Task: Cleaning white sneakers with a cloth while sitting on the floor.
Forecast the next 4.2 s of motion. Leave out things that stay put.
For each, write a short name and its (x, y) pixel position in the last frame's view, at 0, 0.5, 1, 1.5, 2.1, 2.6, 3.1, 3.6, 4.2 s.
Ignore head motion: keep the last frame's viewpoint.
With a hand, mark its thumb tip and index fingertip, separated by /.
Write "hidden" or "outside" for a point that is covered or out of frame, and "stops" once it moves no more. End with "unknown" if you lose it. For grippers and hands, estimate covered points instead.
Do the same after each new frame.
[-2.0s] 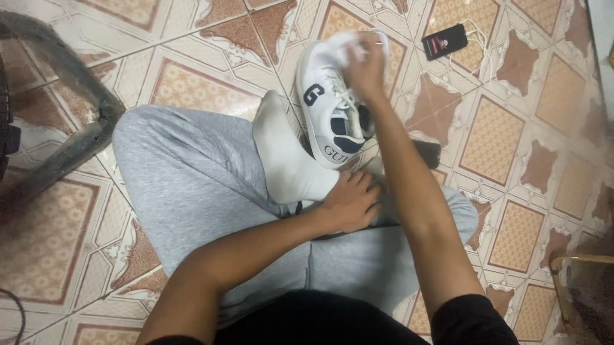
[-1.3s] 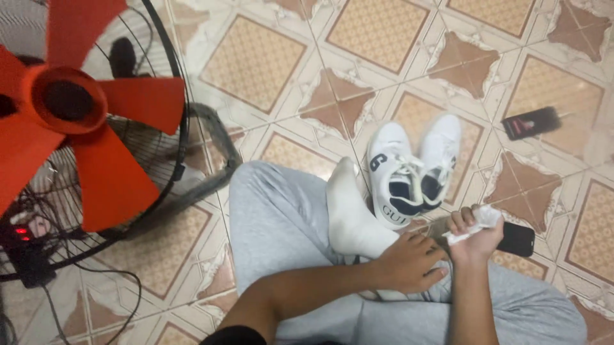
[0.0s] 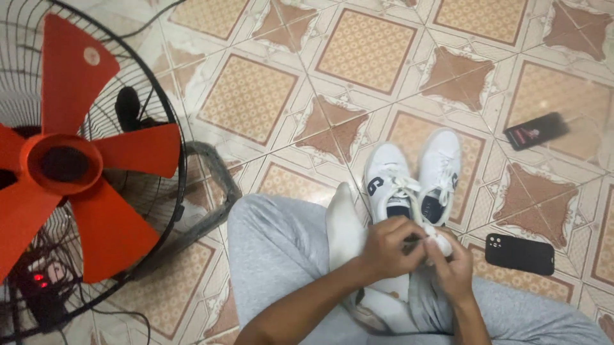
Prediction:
white sneaker with navy G logo: (390, 187) (399, 188) (395, 204) (383, 228) (379, 220) (376, 222) stops
small white cloth: (436, 240) (459, 234) (439, 236) (403, 251) (387, 237) (396, 235) (403, 229) (399, 226) (409, 209)
left hand: (426, 237)/(422, 240) (430, 239)/(422, 228) (400, 233)/(393, 236) (360, 234)/(341, 245) (357, 215)/(345, 228) (352, 213)/(343, 226) (352, 211)/(344, 225) stops
right hand: (430, 241)/(427, 231) (449, 226)/(444, 231) (427, 231)/(428, 229) (385, 249)/(387, 245) (369, 230)/(373, 227) (377, 230)/(380, 228) (386, 225)/(389, 220) (381, 220)/(384, 216) (394, 201)/(394, 198)

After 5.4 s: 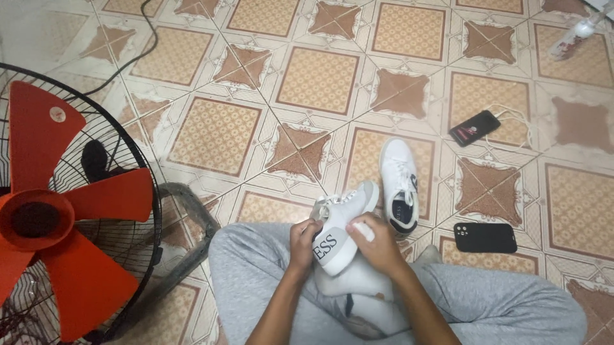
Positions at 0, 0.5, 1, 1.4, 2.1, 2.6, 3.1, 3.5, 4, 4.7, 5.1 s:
small white cloth: (364, 230) (371, 225) (387, 223) (379, 222) (381, 231) (380, 226) (378, 224) (375, 220) (370, 224) (376, 222) (375, 217)
right hand: (345, 225)/(349, 224) (357, 220)/(359, 217) (381, 211)/(381, 212) (369, 211)/(373, 211) (370, 216)/(374, 218) (371, 210)/(374, 211) (372, 212)/(373, 213) (366, 213)/(367, 212) (361, 214)/(360, 214) (366, 210)/(367, 211) (365, 210)/(367, 210)

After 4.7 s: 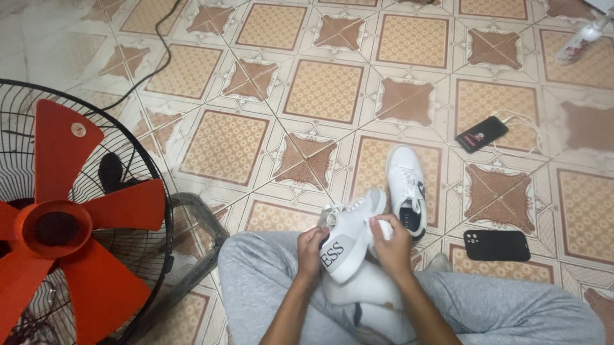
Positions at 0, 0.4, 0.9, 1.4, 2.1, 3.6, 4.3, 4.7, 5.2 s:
right hand: (373, 219)/(374, 220) (372, 219)/(374, 219) (371, 223)/(372, 225) (365, 230)/(365, 230) (370, 215)/(370, 213) (370, 221)/(372, 220) (370, 220)/(371, 219) (360, 235)/(359, 234) (373, 221)/(373, 221)

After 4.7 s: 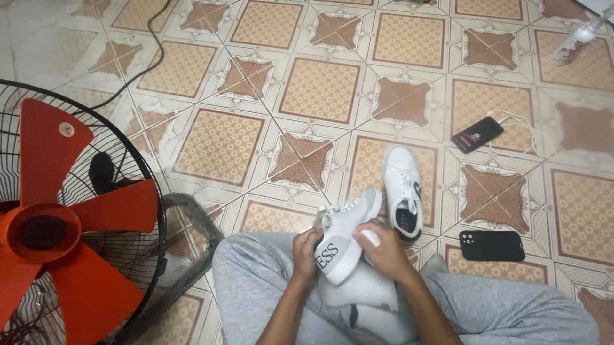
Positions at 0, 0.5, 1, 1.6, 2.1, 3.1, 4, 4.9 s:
white sneaker with navy G logo: (344, 235) (345, 236) (346, 234) (346, 235) (345, 234) (346, 234) (345, 235) (361, 243)
small white cloth: (370, 237) (380, 232) (379, 232) (373, 233) (373, 232) (378, 228) (376, 229) (387, 224)
left hand: (321, 229)/(321, 244) (322, 230)/(322, 245) (322, 231)/(315, 246) (322, 231)/(313, 246) (322, 231)/(316, 245) (322, 230)/(315, 246) (321, 230)/(318, 243) (363, 271)/(359, 238)
right hand: (356, 236)/(355, 235) (369, 221)/(369, 222) (368, 223)/(367, 224) (359, 228)/(360, 229) (360, 227)/(362, 227) (366, 221)/(368, 221) (364, 222)/(365, 222) (375, 218)/(374, 217)

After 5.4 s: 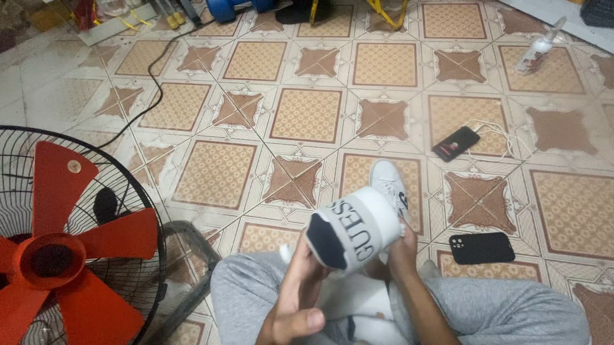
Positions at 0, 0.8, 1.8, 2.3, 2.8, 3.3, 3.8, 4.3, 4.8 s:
white sneaker with navy G logo: (353, 230) (318, 234) (277, 227) (272, 236) (278, 234) (301, 253) (334, 280) stops
small white cloth: (386, 253) (373, 243) (370, 247) (368, 247) (368, 247) (370, 246) (372, 243) stops
left hand: (320, 316)/(338, 218) (319, 216)/(314, 224) (276, 209)/(257, 206) (257, 212)/(249, 220) (242, 212)/(250, 220) (274, 210)/(285, 219) (331, 218)/(342, 232) (322, 229)/(333, 241) (337, 239)/(332, 245)
right hand: (386, 228)/(384, 218) (370, 227)/(371, 226) (364, 229)/(365, 229) (362, 229)/(363, 229) (363, 228)/(363, 229) (364, 228)/(364, 228) (367, 227)/(369, 227) (373, 225)/(374, 225) (373, 225)/(374, 225)

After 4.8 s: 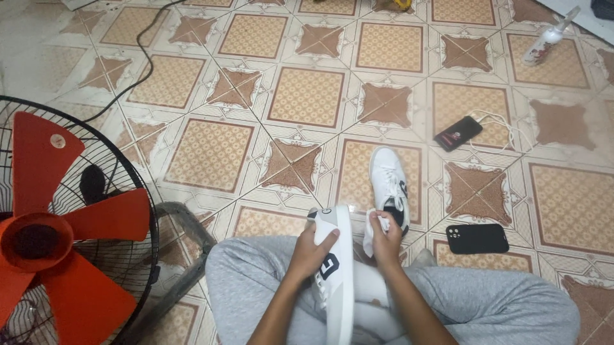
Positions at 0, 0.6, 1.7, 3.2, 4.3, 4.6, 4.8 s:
white sneaker with navy G logo: (335, 268) (341, 270) (348, 272) stops
small white cloth: (374, 231) (374, 233) (368, 270) (366, 242) (346, 275) (352, 287) (350, 284)
left hand: (338, 227)/(332, 232) (352, 261)/(335, 227) (348, 281)/(341, 229) (348, 280)/(343, 234) (338, 276)/(342, 237) (340, 269)/(344, 233) (341, 264)/(343, 236)
right hand: (373, 213)/(373, 213) (372, 216)/(372, 217) (352, 276)/(349, 278) (357, 240)/(353, 238) (337, 278)/(334, 277) (343, 291)/(334, 282) (344, 290)/(333, 282)

